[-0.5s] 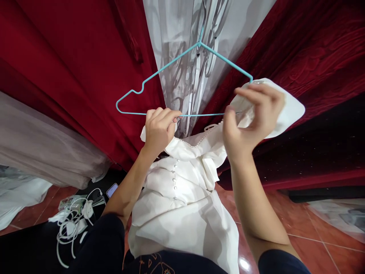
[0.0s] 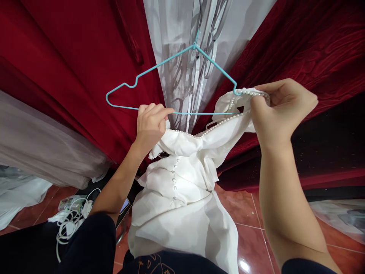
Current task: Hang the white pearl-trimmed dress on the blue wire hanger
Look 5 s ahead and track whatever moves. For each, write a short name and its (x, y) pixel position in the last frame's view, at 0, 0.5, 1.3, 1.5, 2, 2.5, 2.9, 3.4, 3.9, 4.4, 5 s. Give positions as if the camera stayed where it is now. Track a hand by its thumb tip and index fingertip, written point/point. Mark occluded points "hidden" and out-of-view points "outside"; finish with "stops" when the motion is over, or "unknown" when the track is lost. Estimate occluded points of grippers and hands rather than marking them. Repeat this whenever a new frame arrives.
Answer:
white pearl-trimmed dress: (180, 181) (178, 180) (179, 184) (179, 185) (178, 184) (182, 185) stops
blue wire hanger: (189, 85) (190, 86) (196, 87) (198, 86) (200, 89) (197, 88) (199, 88) (197, 88) (199, 89) (198, 87) (200, 86)
left hand: (160, 118)/(174, 115) (158, 124)/(177, 117) (164, 125)/(183, 117) (165, 127)/(185, 116) (169, 128)/(187, 118) (150, 132)/(155, 125) (122, 113)/(120, 115) (132, 83)/(132, 80) (148, 91)/(149, 96) (155, 88)/(162, 91) (185, 119)/(203, 120)
right hand: (257, 100)/(250, 92) (270, 105)/(270, 96) (248, 127)/(249, 123) (238, 125)/(236, 122) (215, 122)/(209, 117) (210, 120)/(206, 119) (215, 120)/(211, 119) (213, 122)/(207, 119) (215, 121)/(209, 119) (215, 122)/(208, 118) (223, 132)/(215, 114)

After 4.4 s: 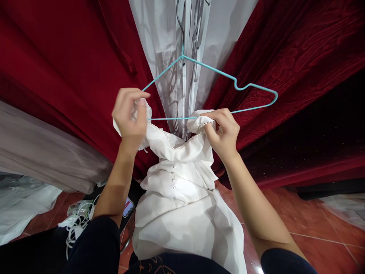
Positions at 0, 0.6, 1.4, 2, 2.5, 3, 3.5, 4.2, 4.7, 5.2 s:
left hand: (145, 96)/(152, 98) (178, 121)/(194, 121) (174, 121)/(189, 123) (173, 121)/(187, 121) (180, 123)/(192, 124) (129, 105)/(135, 91) (148, 137)/(153, 132) (167, 125)/(177, 122) (166, 126)/(178, 122) (170, 128)/(179, 123)
right hand: (206, 122)/(200, 119) (215, 131)/(206, 115) (279, 101)/(283, 98) (212, 96)/(224, 80) (185, 127)/(182, 114) (188, 127)/(181, 121) (188, 126)/(181, 121) (213, 112)/(253, 70) (283, 94)/(286, 97) (201, 122)/(195, 119)

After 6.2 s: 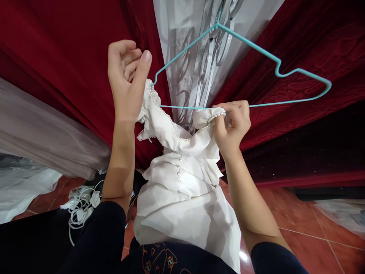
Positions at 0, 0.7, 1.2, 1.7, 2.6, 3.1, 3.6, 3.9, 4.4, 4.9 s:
blue wire hanger: (217, 73) (213, 73) (215, 73) (207, 75) (209, 72) (210, 72) (208, 72) (214, 72) (207, 72) (213, 71)
left hand: (149, 60)/(140, 51) (192, 111)/(207, 112) (191, 114)/(207, 115) (188, 113)/(203, 114) (153, 81)/(151, 71) (128, 106)/(128, 108) (175, 108)/(185, 103) (181, 110)/(189, 112) (172, 111)/(184, 111) (177, 112)/(189, 111)
right hand: (218, 112)/(212, 111) (277, 115)/(287, 101) unknown

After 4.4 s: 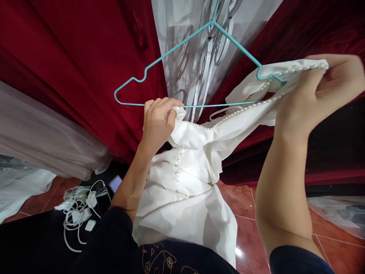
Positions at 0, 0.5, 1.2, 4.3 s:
blue wire hanger: (206, 71) (212, 71) (213, 70) (218, 73)
left hand: (171, 110)/(182, 110) (176, 111)/(188, 110) (122, 107)/(122, 106) (194, 111)/(199, 116)
right hand: (315, 68)/(299, 65) (276, 114)/(270, 106) (218, 112)/(212, 108) (194, 132)/(198, 131)

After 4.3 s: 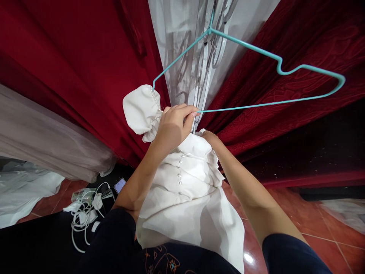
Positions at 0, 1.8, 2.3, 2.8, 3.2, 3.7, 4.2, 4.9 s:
blue wire hanger: (216, 76) (208, 75) (208, 76) (208, 75) (209, 76) (206, 77) (199, 77) (212, 75)
left hand: (193, 113)/(199, 118) (188, 111)/(193, 116) (187, 111)/(193, 116) (189, 111)/(194, 114) (190, 114)/(198, 113) (140, 80)/(143, 80) (128, 107)/(127, 105) (179, 116)/(192, 111)
right hand: (197, 133)/(201, 132) (275, 81)/(308, 57) (320, 78)/(303, 101) (323, 97)/(328, 85) (198, 113)/(194, 107) (191, 113)/(191, 112) (188, 111)/(188, 113) (234, 101)/(230, 91)

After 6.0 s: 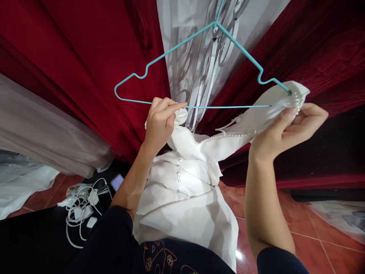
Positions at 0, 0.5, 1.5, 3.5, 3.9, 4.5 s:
blue wire hanger: (209, 72) (218, 73) (214, 75) (213, 73) (218, 75) (213, 74)
left hand: (172, 107)/(189, 105) (180, 110)/(195, 108) (142, 81)/(130, 83) (192, 109)/(200, 113) (195, 111)/(204, 114) (192, 109)/(198, 114)
right hand: (290, 115)/(286, 111) (270, 123)/(278, 111) (217, 109)/(220, 118) (317, 74)/(312, 72) (318, 62)/(324, 41) (257, 92)/(284, 67)

